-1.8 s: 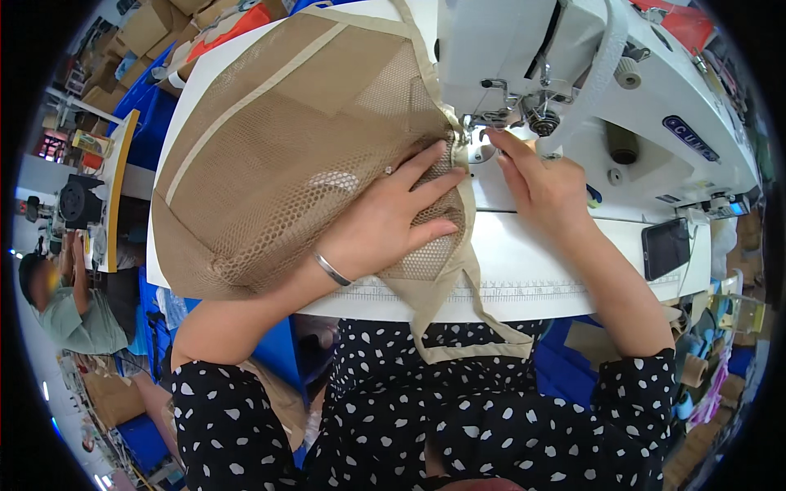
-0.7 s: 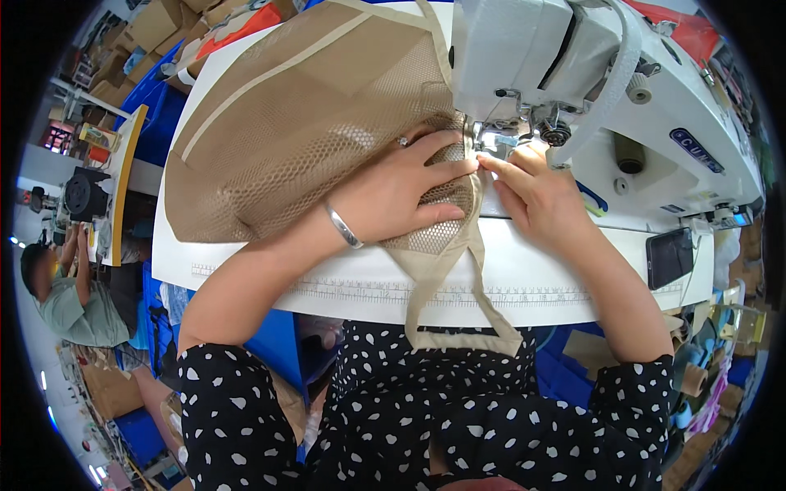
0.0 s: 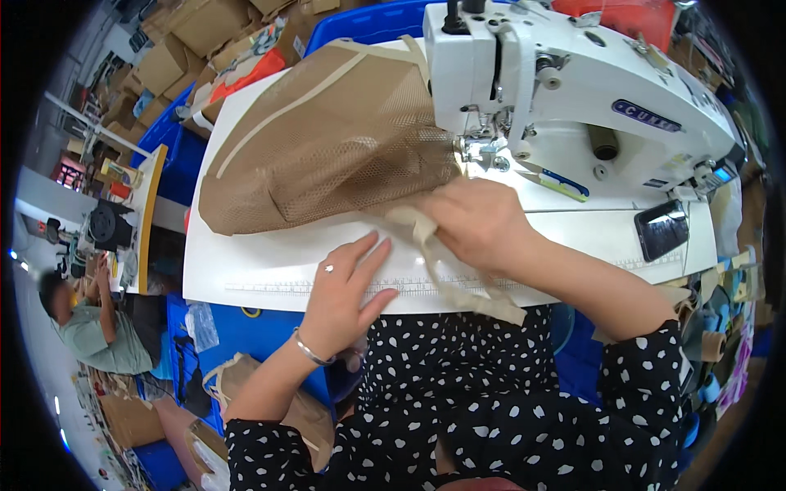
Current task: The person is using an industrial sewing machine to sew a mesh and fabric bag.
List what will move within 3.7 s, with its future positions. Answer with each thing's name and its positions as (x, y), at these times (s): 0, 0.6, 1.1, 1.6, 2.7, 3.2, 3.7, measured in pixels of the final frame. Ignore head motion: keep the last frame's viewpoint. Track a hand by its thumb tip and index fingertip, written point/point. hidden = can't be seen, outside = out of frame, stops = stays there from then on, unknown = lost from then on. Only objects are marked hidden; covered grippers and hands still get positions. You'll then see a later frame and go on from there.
tan mesh bag with fabric straps: (334, 147) (336, 131) (329, 139) (293, 219) (313, 187) (316, 173) (315, 163)
left hand: (390, 291)/(383, 242) (452, 175)/(438, 158) (420, 167)/(424, 157) (275, 414)/(294, 396) (458, 269)/(468, 219) (457, 252)/(474, 208) (447, 221)/(467, 203)
right hand: (440, 225)/(433, 206) (526, 165)/(479, 162) (536, 168)/(489, 163) (449, 290)/(438, 261) (494, 320)/(483, 304) (491, 289)/(484, 273) (488, 250)/(481, 237)

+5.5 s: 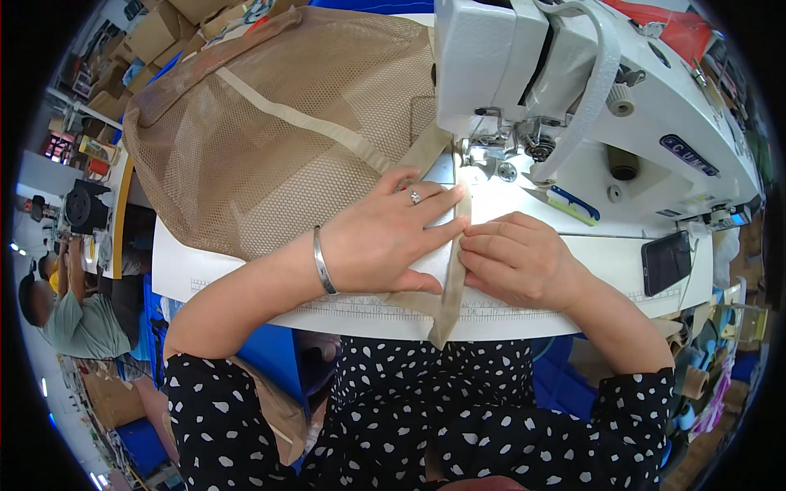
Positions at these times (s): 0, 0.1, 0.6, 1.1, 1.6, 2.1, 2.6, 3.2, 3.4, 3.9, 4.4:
tan mesh bag with fabric straps: (285, 141) (285, 142) (284, 141) (286, 136) (287, 135) (287, 135) (283, 137) (282, 129) (287, 139) (289, 230) (297, 236)
left hand: (433, 289)/(462, 220) (433, 289)/(462, 220) (433, 291)/(463, 218) (433, 289)/(461, 213) (439, 289)/(454, 226) (442, 235)/(458, 217) (440, 221)/(443, 206) (447, 193)/(446, 176) (379, 206)/(384, 152) (397, 302)/(419, 217) (405, 307)/(439, 229)
right hand: (471, 276)/(469, 258) (473, 276)/(475, 261) (480, 269)/(475, 255) (478, 257)/(473, 245) (481, 242)/(473, 225) (487, 229)/(475, 195) (486, 227)/(474, 188) (485, 227)/(475, 183) (483, 227)/(471, 186) (471, 263)/(456, 237) (474, 256)/(465, 240)

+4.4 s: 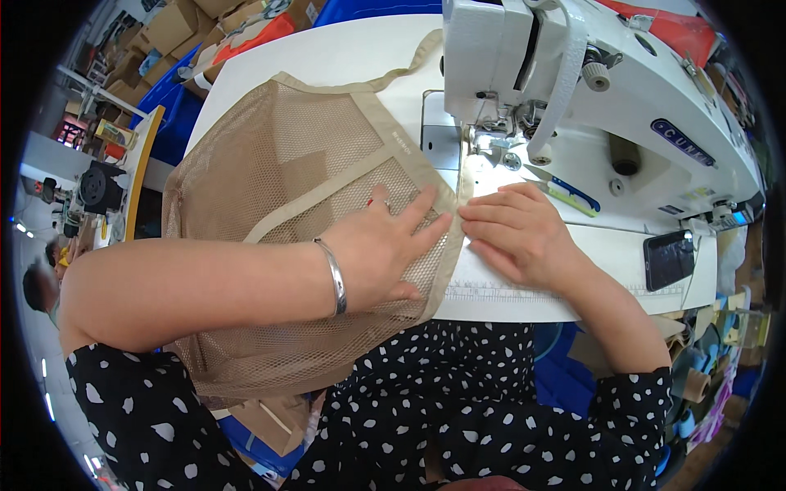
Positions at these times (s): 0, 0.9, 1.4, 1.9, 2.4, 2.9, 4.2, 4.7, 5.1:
tan mesh bag with fabric straps: (309, 215) (317, 236) (308, 230) (296, 236) (316, 230) (339, 228) (337, 210) (325, 176) (319, 162)
left hand: (410, 289)/(446, 215) (443, 225)/(445, 158) (297, 429)/(363, 397) (149, 252)/(142, 219) (425, 335)/(432, 290) (438, 305)/(445, 269) (437, 211)/(459, 196) (446, 285)/(448, 229) (449, 243)/(456, 200)
right hand: (478, 241)/(470, 224) (483, 221)/(477, 182) (479, 237)/(465, 192) (415, 306)/(445, 234) (440, 344)/(432, 310) (475, 337)/(462, 314) (470, 301)/(458, 262) (476, 257)/(469, 228) (493, 222)/(480, 204)

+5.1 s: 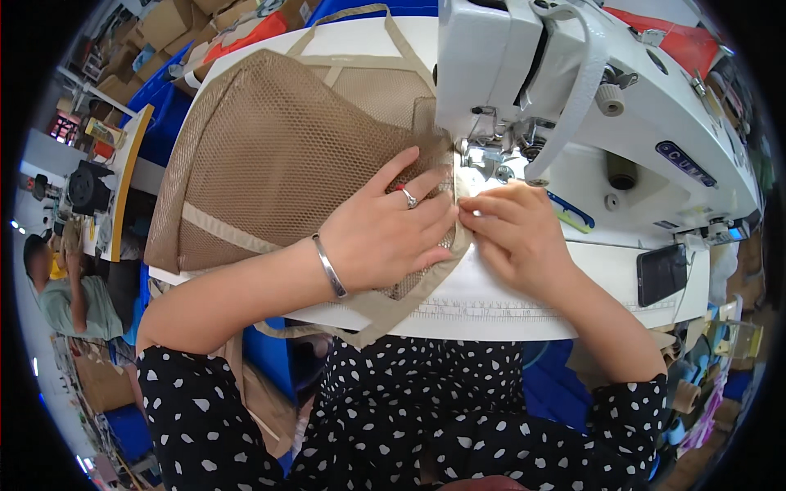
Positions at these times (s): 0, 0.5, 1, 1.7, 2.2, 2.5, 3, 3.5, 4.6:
tan mesh bag with fabric straps: (305, 172) (293, 165) (287, 166) (290, 165) (283, 154) (285, 138) (286, 125) (285, 125) (286, 113)
left hand: (439, 257)/(447, 213) (437, 230)/(458, 202) (449, 246)/(460, 205) (439, 271)/(459, 227) (433, 273)/(463, 235) (427, 269)/(460, 233) (421, 268)/(456, 234) (427, 277)/(459, 241) (440, 217)/(458, 200)
right hand: (484, 236)/(471, 218) (488, 210)/(474, 194) (489, 208)/(474, 184) (485, 208)/(472, 183) stops

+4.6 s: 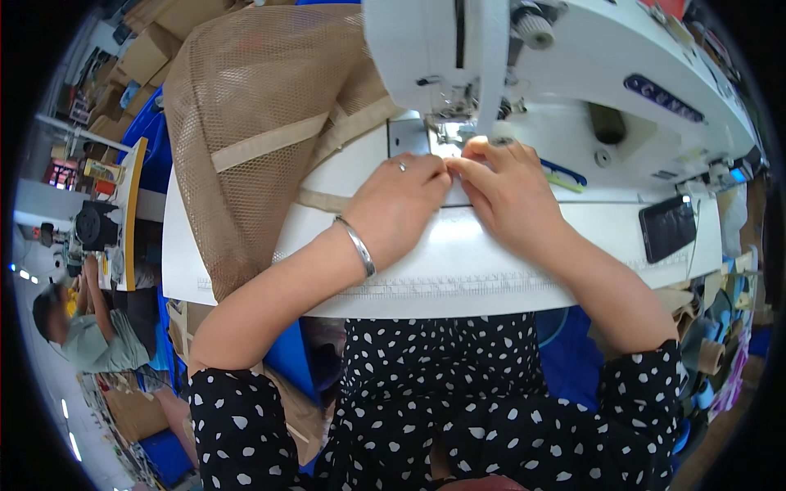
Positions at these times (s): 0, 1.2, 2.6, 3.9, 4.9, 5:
tan mesh bag with fabric straps: (264, 123) (141, 261) (258, 227) (285, 244) (292, 254) (291, 253)
right hand: (468, 186)/(453, 164) (361, 264)/(331, 237) (457, 313)/(432, 295) (462, 200)/(447, 191) (447, 254)/(422, 218) (436, 246)/(421, 202)

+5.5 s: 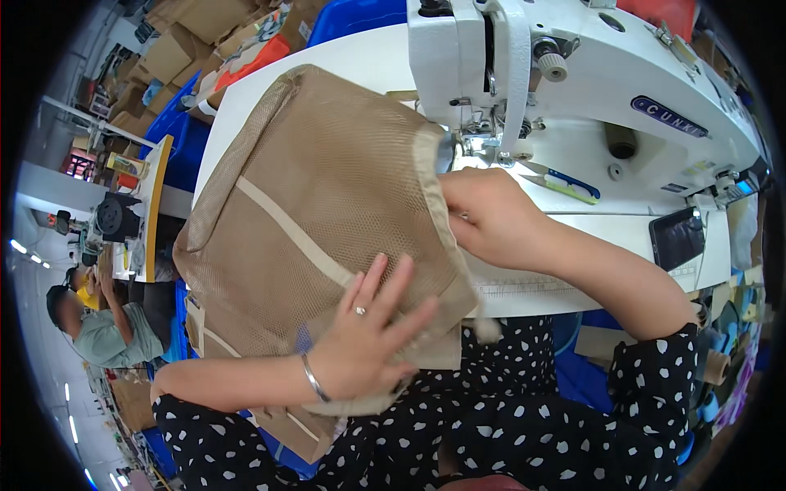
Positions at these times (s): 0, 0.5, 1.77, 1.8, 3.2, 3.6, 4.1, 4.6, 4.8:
tan mesh bag with fabric straps: (319, 227) (317, 201) (356, 179) (357, 178) (337, 180) (337, 182) (331, 188) (330, 189) (333, 195)
left hand: (402, 347)/(445, 309) (204, 271)/(215, 281) (381, 313)/(383, 262) (379, 312)/(383, 261) (340, 309)/(364, 284) (392, 323)/(399, 306) (434, 303)/(447, 274) (449, 281)/(462, 256) (440, 279)/(461, 258)
right hand: (424, 223)/(432, 210) (470, 284)/(453, 269) (477, 306)/(466, 270) (477, 306)/(466, 269) (471, 226)/(463, 190) (467, 225)/(460, 195) (474, 214)/(464, 185) (477, 226)/(450, 204) (485, 217)/(475, 212)

